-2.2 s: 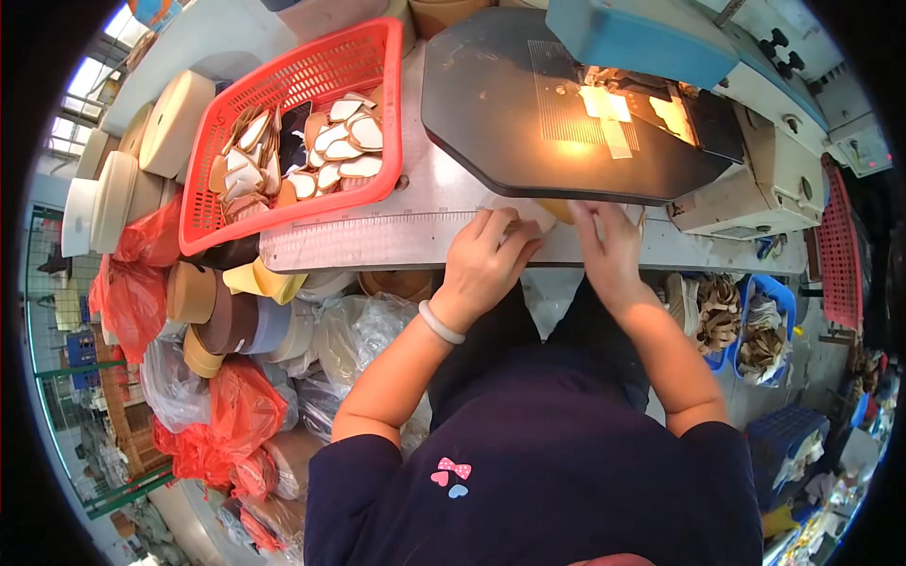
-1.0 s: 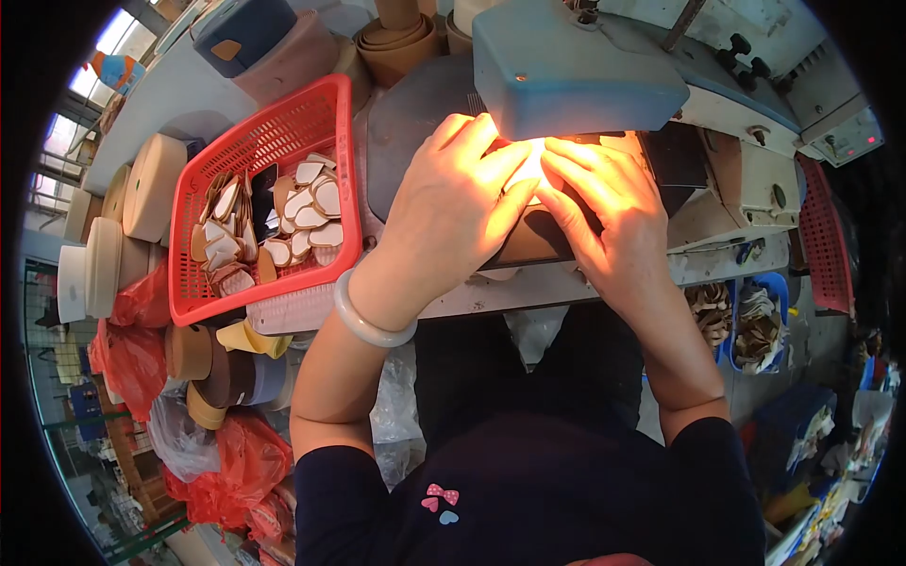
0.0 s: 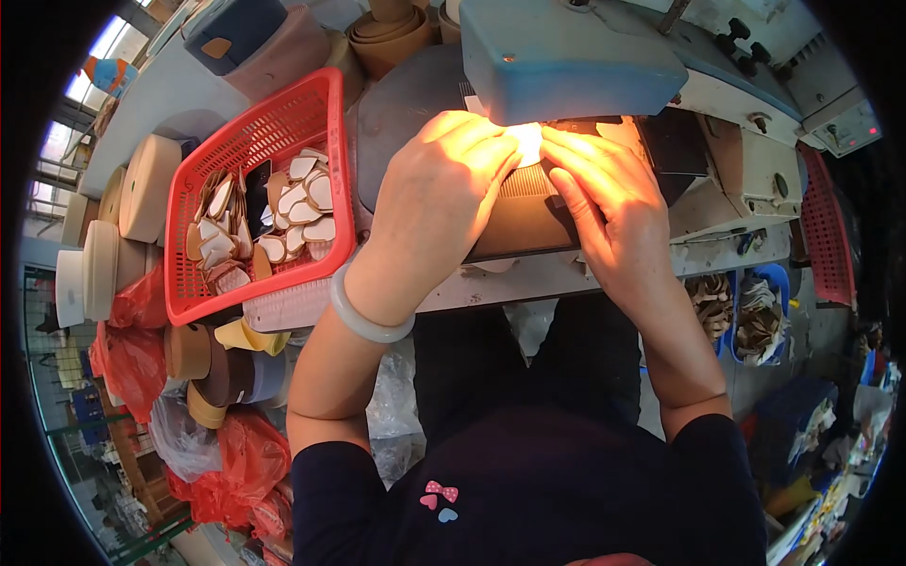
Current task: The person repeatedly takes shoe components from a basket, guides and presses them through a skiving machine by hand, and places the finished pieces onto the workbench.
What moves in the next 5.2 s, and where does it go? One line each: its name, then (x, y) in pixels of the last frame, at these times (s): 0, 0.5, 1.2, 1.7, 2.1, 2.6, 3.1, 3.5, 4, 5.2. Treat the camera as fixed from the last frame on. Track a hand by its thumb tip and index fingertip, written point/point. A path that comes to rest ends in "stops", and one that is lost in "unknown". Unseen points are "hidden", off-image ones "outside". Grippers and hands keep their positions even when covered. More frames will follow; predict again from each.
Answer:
white shoe piece with tan edge: (522, 143) (520, 135) (522, 155) (522, 137) (455, 153) (380, 177) (293, 204) stops
white shoe piece with tan edge: hidden hidden hidden hidden hidden hidden hidden (488, 257) (488, 330) (521, 163)
left hand: (512, 163)/(515, 141) (502, 154)/(519, 130) (519, 161)/(524, 141) (514, 153)/(520, 134) (498, 124)/(490, 111) (367, 232)/(365, 195) (443, 289)/(448, 271) (483, 281)/(486, 264) (493, 318)/(483, 286) (520, 175)/(522, 136)
right hand: (551, 179)/(549, 148) (550, 176)/(547, 147) (548, 175)/(546, 146) (548, 172)/(547, 142) (551, 173)/(548, 143) (497, 281)/(497, 255) (494, 267)/(494, 254) (503, 237)/(504, 221) (529, 335)/(512, 336) (537, 187)/(545, 152)

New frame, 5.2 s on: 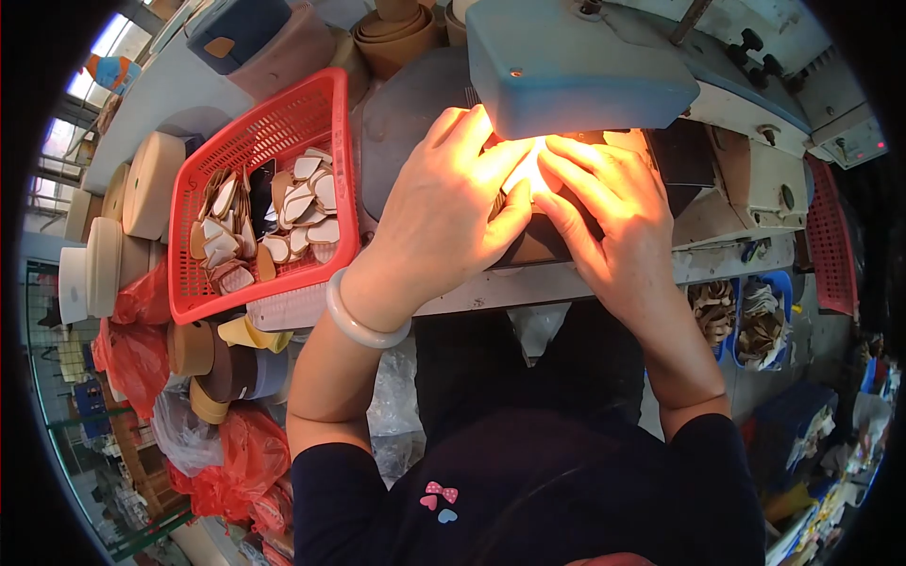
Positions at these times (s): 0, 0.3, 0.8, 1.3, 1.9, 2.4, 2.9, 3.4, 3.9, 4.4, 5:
white shoe piece with tan edge: (527, 173) (530, 173) (533, 164) (529, 148) (529, 145) (534, 158) (475, 164) (415, 173) hidden hidden hidden
white shoe piece with tan edge and back: hidden hidden hidden hidden hidden hidden hidden (503, 268) (481, 297) (521, 184) (528, 168)
left hand: (525, 185)/(528, 146) (529, 183)/(529, 146) (514, 178)/(521, 153) (492, 168)/(524, 140) (507, 169)/(531, 141) (525, 171)/(529, 150) (504, 136)/(509, 118) (423, 245)/(407, 186) (297, 196)/(280, 170) (515, 191)/(516, 159) (518, 174)/(522, 143)
right hand: (542, 198)/(551, 162) (545, 202)/(550, 167) (560, 191)/(555, 158) (556, 189)/(554, 160) unknown

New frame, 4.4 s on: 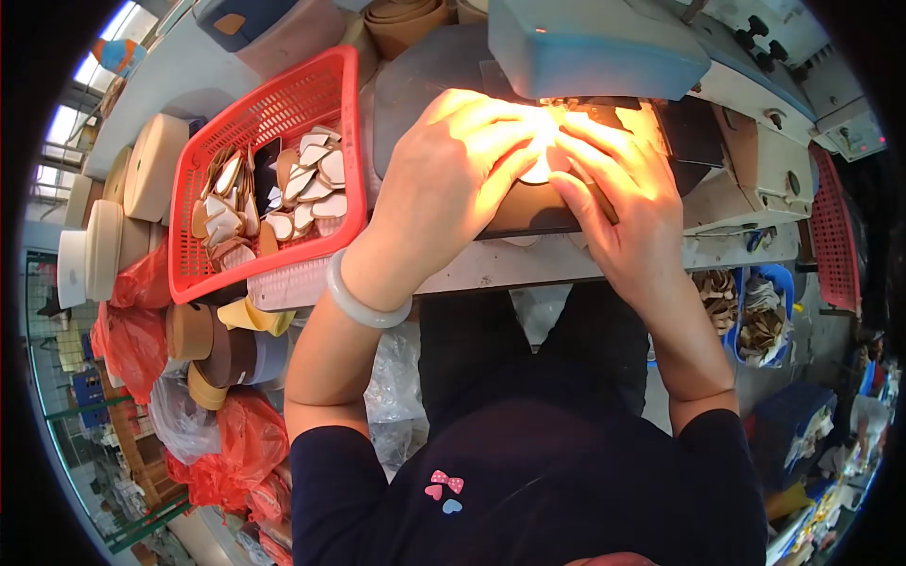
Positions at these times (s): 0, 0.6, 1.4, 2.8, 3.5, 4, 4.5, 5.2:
white shoe piece with tan edge and back: (537, 150) (540, 142) (539, 131) (538, 142) (533, 111) (460, 126) (389, 149) (307, 167)
white shoe piece with tan edge: hidden hidden hidden hidden hidden hidden (523, 239) (496, 227)
left hand: (531, 157)/(532, 126) (533, 141)/(538, 112) (529, 133)/(539, 112) (532, 136)/(545, 117) (522, 109)/(518, 98) (499, 88)/(498, 74) (439, 234)/(423, 169) (508, 280)/(516, 262)
right hand: (552, 179)/(560, 144) (553, 171)/(563, 135) (576, 162)/(569, 127) (572, 157)/(567, 126) (568, 156)/(565, 129) (599, 227)/(602, 204) (545, 260)/(546, 241) (521, 224)/(518, 215)

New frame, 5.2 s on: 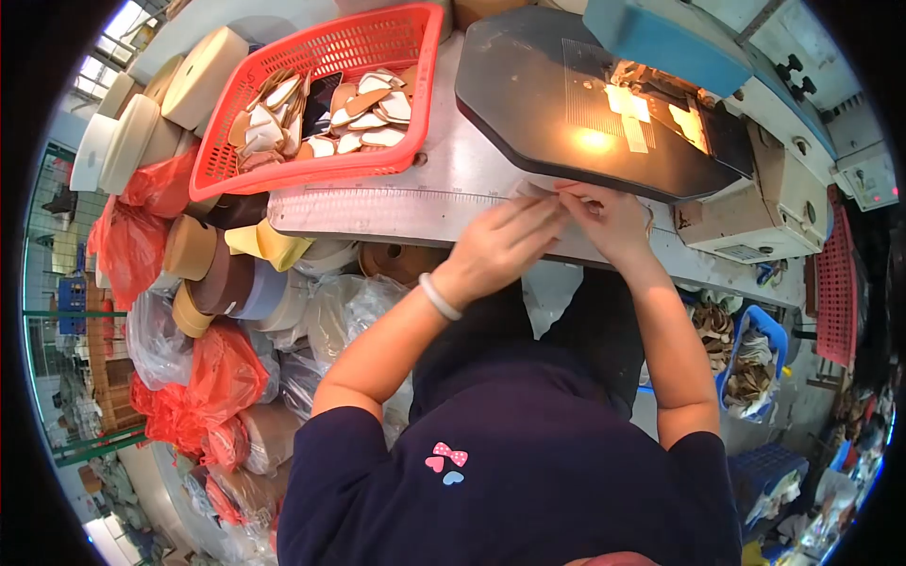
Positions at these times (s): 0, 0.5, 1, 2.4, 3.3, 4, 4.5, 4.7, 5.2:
white shoe piece with tan edge: (541, 190) (580, 229) (607, 128) (600, 117) (598, 102) (601, 118) (600, 98) (568, 96) (481, 100)
left hand: (543, 241)/(557, 220) (564, 275)/(574, 247) (613, 123)/(620, 100) (606, 105)/(614, 92) (595, 95)/(619, 81) (611, 106)/(619, 93) (604, 88)/(614, 76) (596, 79)/(600, 64) (483, 136)/(488, 90)
right hand: (562, 196)/(560, 188) (594, 240)/(589, 230) (629, 141)/(637, 118) (636, 133)/(637, 110) (638, 130)/(634, 104) (638, 130)/(636, 102) (637, 128)/(634, 101) (639, 128)/(636, 102) (553, 211)/(562, 187)

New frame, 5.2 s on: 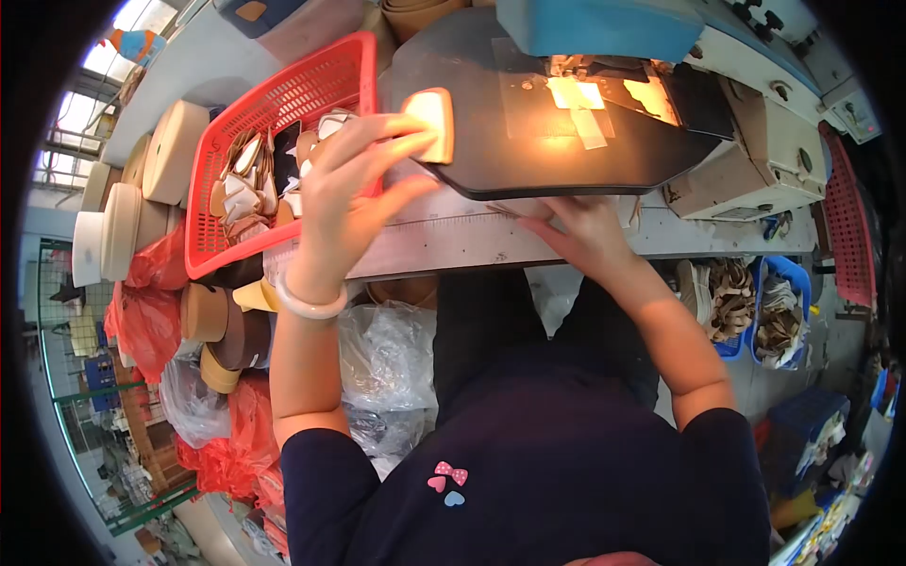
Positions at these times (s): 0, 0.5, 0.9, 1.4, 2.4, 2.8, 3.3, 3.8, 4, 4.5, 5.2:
white shoe piece with tan edge: (429, 125) (347, 148) stops
white shoe piece with tan edge: hidden hidden (531, 203) (534, 202) (553, 109) (554, 105) (553, 104) (559, 101) (558, 97) (554, 86) (553, 83)
left hand: (427, 174)/(417, 127) (464, 234)/(470, 216) (522, 244)/(525, 222) (530, 245)/(532, 220) (546, 128)/(547, 106) (541, 114)/(552, 89) (536, 110)/(552, 84) (549, 109)/(558, 84) (547, 105)/(553, 82) (534, 96)/(547, 77) (527, 104)/(556, 77)
right hand: (529, 219)/(531, 194) (528, 199)/(531, 187) (545, 191)/(548, 175) (554, 192)/(552, 179) (572, 136)/(567, 103) (572, 133)/(570, 92) stops

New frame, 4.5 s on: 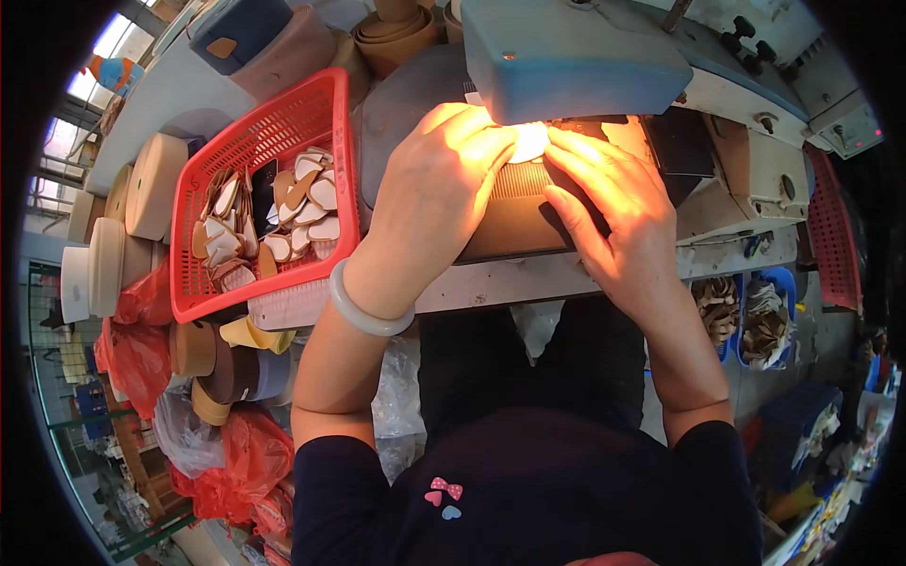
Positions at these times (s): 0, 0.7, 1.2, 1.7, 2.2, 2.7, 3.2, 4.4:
white shoe piece with tan edge: (527, 141) (526, 137) (528, 134) (528, 134) (525, 159) (530, 142) hidden (318, 204)
left hand: (506, 153)/(519, 132) (499, 162)/(529, 131) (513, 157)/(529, 130) (517, 159)/(528, 132) (521, 162)/(527, 144) (521, 160)/(524, 145) (508, 129)/(510, 108) (304, 192)/(301, 175)
right hand: (550, 193)/(554, 152) (551, 192)/(549, 150) (548, 192)/(551, 154) (550, 191)/(548, 149) (552, 188)/(548, 149) (558, 183)/(547, 151) (557, 184)/(548, 150) (579, 216)/(568, 186)

